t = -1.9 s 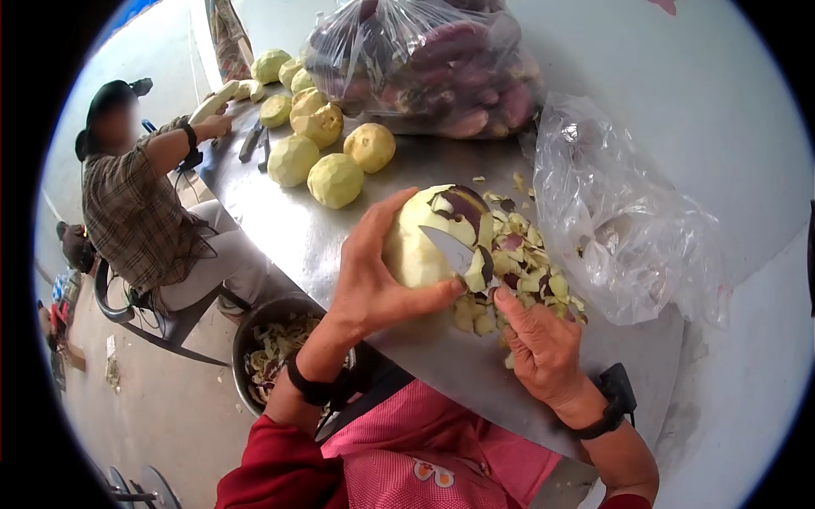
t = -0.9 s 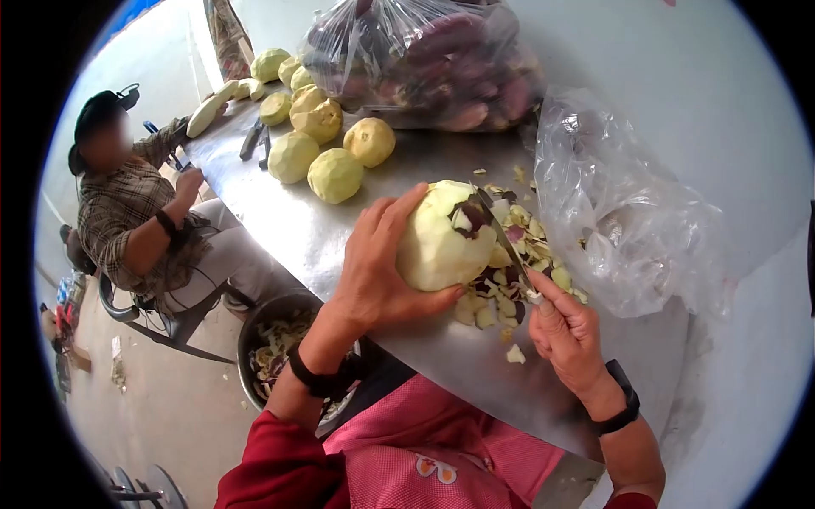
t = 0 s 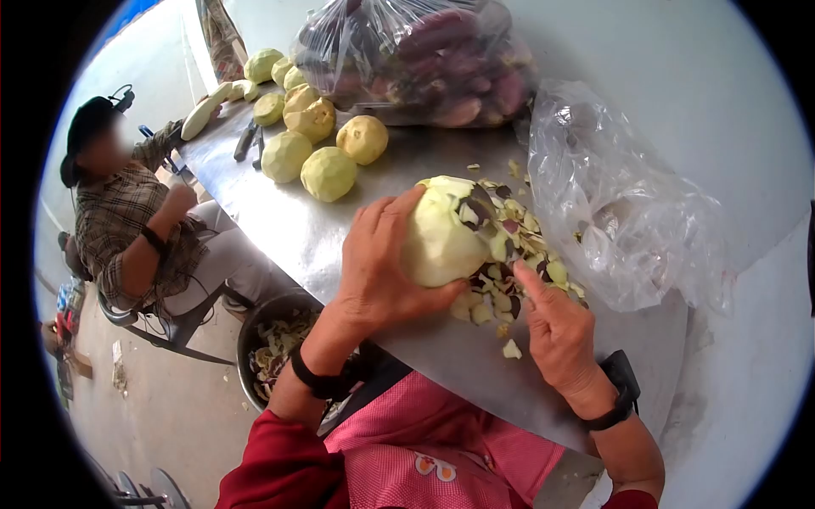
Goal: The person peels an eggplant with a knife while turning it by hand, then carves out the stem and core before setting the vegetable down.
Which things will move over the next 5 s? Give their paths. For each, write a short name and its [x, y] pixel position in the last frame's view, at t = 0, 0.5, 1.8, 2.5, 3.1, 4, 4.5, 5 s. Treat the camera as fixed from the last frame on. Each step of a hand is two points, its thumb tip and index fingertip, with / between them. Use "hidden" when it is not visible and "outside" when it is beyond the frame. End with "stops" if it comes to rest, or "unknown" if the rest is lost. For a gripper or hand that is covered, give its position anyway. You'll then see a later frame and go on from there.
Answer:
large round peeled eggplant: [444, 232] [430, 235] [448, 246] [416, 242] [417, 239] [417, 239] [421, 243] [405, 246]
paring knife: [509, 252] [506, 258] [518, 252] [523, 240] [476, 275] [499, 266] [485, 266] [515, 255]
left hand: [448, 277]/[422, 183] [435, 282]/[404, 191] [455, 289]/[435, 210] [428, 289]/[378, 201] [430, 286]/[385, 199] [432, 284]/[381, 200] [429, 290]/[383, 203] [419, 299]/[362, 211]
right hand: [523, 296]/[517, 261] [541, 290]/[511, 265] [538, 294]/[519, 270] [538, 285]/[533, 251] [503, 325]/[500, 288] [520, 303]/[503, 273] [506, 319]/[500, 278] [526, 295]/[525, 256]

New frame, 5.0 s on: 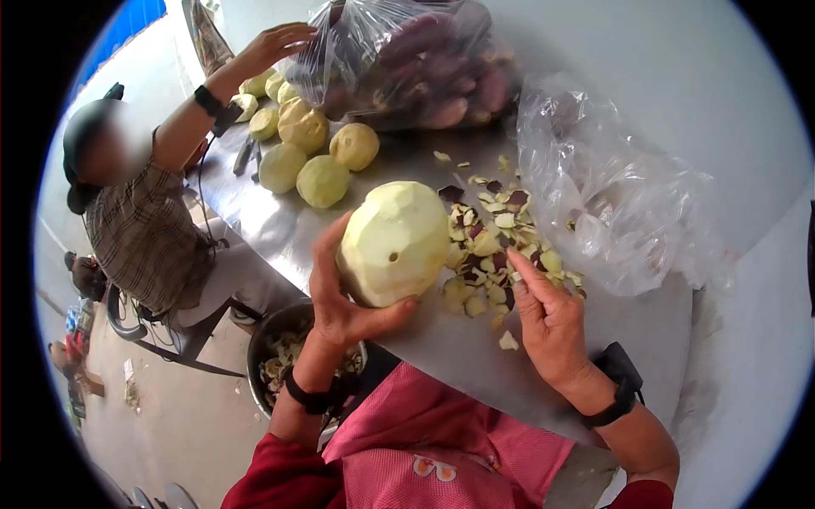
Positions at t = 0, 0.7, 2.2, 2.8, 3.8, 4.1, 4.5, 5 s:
large round peeled eggplant: [393, 243] [395, 243] [409, 245] [405, 231] [408, 234] [407, 233] [409, 226] [409, 225]
paring knife: [502, 244] [494, 250] [497, 320] [474, 297] [499, 323] [491, 316] [472, 291] [455, 284]
left hand: [410, 294]/[350, 212] [410, 292]/[348, 211] [421, 298]/[369, 210] [430, 275]/[366, 203] [434, 276]/[371, 205] [436, 277]/[374, 206] [443, 267]/[387, 195] [441, 263]/[379, 195]
right hand: [516, 283]/[512, 245] [507, 293]/[505, 256] [548, 384]/[524, 340] [488, 356]/[489, 314] [522, 375]/[517, 335] [514, 372]/[508, 332] [473, 353]/[482, 302] [461, 345]/[464, 295]

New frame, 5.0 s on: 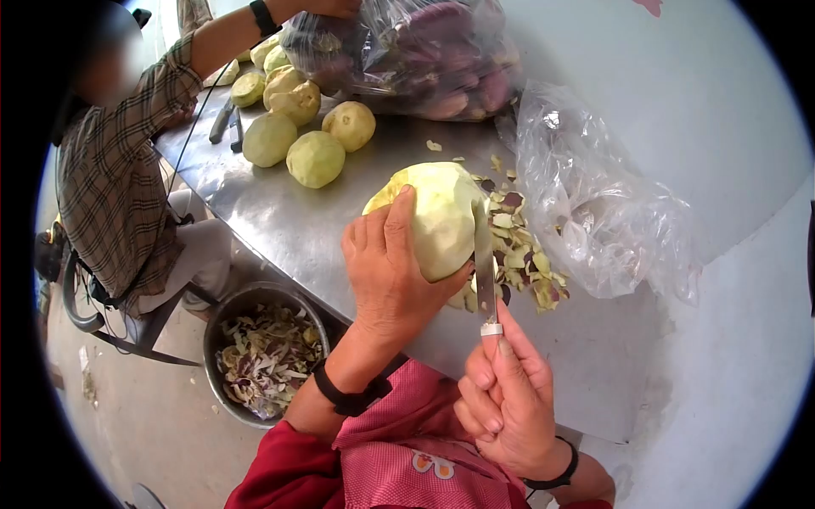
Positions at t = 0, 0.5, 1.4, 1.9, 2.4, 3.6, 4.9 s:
paring knife: [486, 282] [507, 279] [540, 267] [529, 266] [530, 249] [511, 231] [518, 270]
left hand: [454, 259]/[412, 185] [445, 268]/[408, 186] [450, 260]/[427, 179] [413, 269]/[410, 160] [420, 265]/[418, 156] [431, 248]/[407, 158] [432, 268]/[431, 169]
right hand: [498, 341]/[490, 293] [526, 328]/[507, 288] [559, 315]/[556, 279] [570, 309]/[568, 276] [586, 305]/[569, 264] [541, 281]/[537, 250] [536, 302]/[531, 280]

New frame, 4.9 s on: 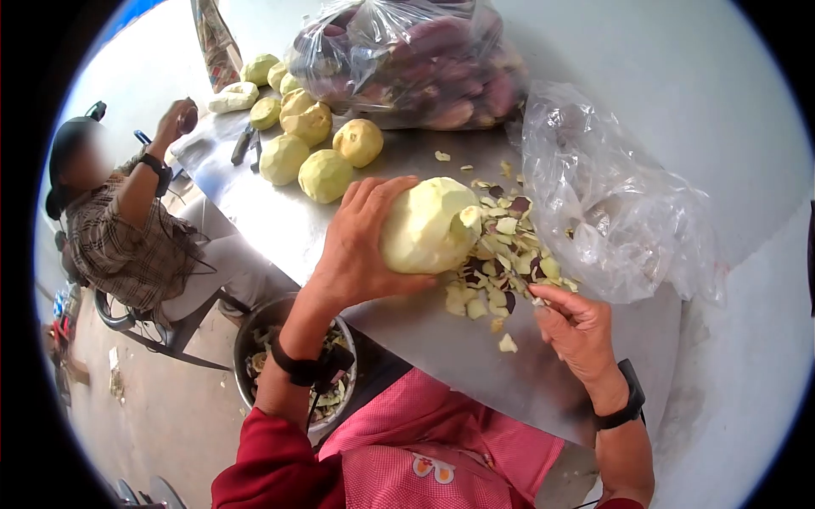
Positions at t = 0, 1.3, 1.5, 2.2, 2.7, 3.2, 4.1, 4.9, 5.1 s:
large round peeled eggplant: [429, 225] [408, 235] [409, 235] [414, 234] [422, 237] [409, 224] [423, 231] stops
paring knife: [514, 275] [501, 303] [496, 303] [482, 311] [494, 298] [497, 261] [498, 280] [497, 284] [504, 278]
left hand: [425, 275]/[414, 177] [408, 289]/[371, 190] [409, 285]/[373, 192] [416, 277]/[382, 195] [423, 279]/[397, 199] [414, 264]/[379, 190] [422, 276]/[396, 196] [417, 276]/[399, 198] [416, 277]/[406, 198]
right hand: [533, 309]/[529, 286] [544, 348]/[531, 319] [535, 365]/[525, 329] [510, 373]/[501, 339] [529, 344]/[520, 312] [553, 302]/[540, 278] [550, 300]/[526, 284] [548, 320]/[527, 290] [564, 305]/[539, 280]

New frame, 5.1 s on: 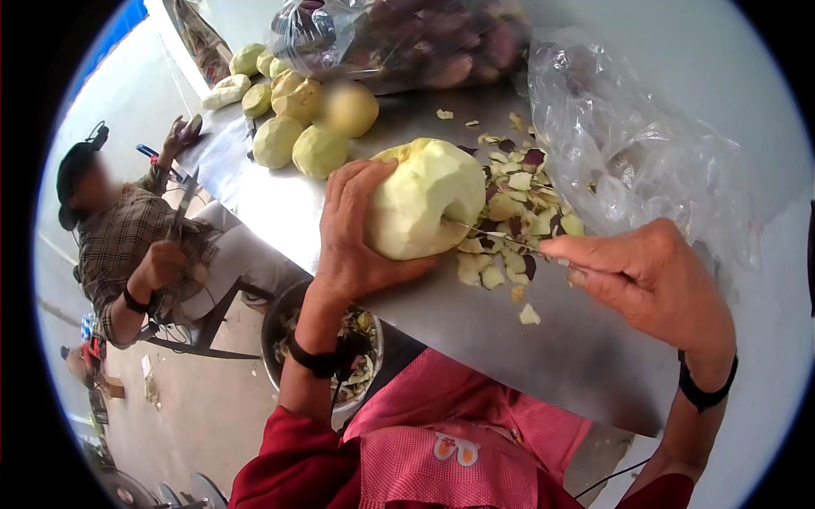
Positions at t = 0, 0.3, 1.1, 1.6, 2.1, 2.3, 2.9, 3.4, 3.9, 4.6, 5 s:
large round peeled eggplant: [424, 199] [418, 193] [395, 179] [384, 168] [384, 168] [379, 168] [365, 164] [365, 164] [396, 186] [409, 199] [406, 208]
paring knife: [516, 243] [518, 221] [532, 237] [519, 240] [515, 250] [501, 271] [493, 250] [495, 289] [554, 220] [537, 218] [539, 216]
left hand: [422, 248]/[395, 162] [419, 247]/[389, 151] [409, 238]/[357, 139] [395, 218]/[344, 141] [395, 216]/[343, 141] [393, 215]/[340, 142] [378, 202]/[335, 144] [382, 205]/[334, 146] [418, 240]/[354, 150] [429, 264]/[412, 197] [429, 263]/[409, 219]
right hand: [588, 273]/[557, 244] [591, 242]/[553, 215] [584, 288]/[570, 250] [561, 283]/[550, 250] [559, 283]/[547, 252] [544, 304]/[530, 278] [539, 291]/[528, 264] [541, 314]/[526, 288] [566, 264]/[561, 237] [568, 259]/[560, 231] [566, 257]/[560, 229]

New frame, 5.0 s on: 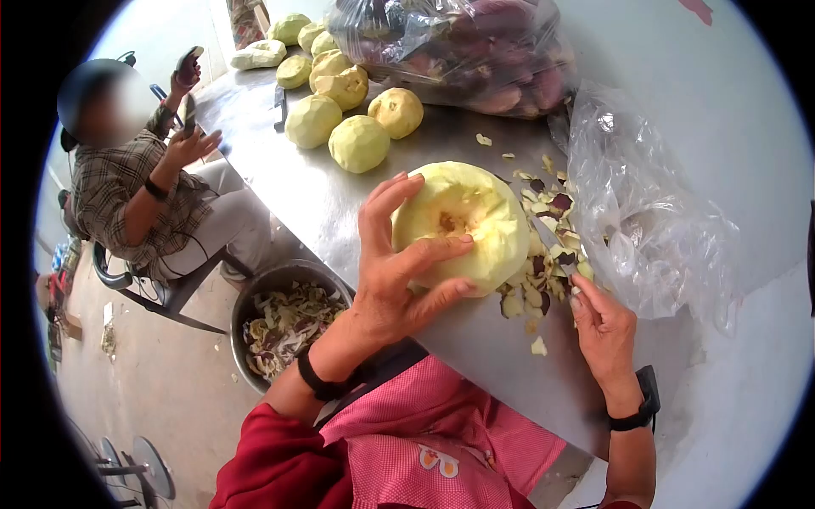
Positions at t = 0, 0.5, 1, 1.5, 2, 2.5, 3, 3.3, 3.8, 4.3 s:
paring knife: [560, 258] [574, 255] [561, 266] [557, 269] [548, 306] [535, 313] [514, 291] [522, 281] [540, 250] [534, 279]
left hand: [470, 284]/[462, 239] [461, 266]/[407, 171] [462, 253]/[406, 160] [471, 264]/[412, 151] [465, 274]/[405, 156] [473, 286]/[413, 158] [471, 291]/[409, 161] [474, 281]/[412, 159] [469, 284]/[416, 163] [474, 272]/[424, 157]
right hand: [576, 300]/[577, 274] [585, 297]/[589, 268] [570, 311]/[574, 281] [568, 311]/[573, 280] [586, 350]/[582, 323] [569, 360]/[564, 332] [535, 338]/[532, 304] [558, 310]/[548, 289] [589, 259]/[566, 241] [571, 319]/[567, 291]

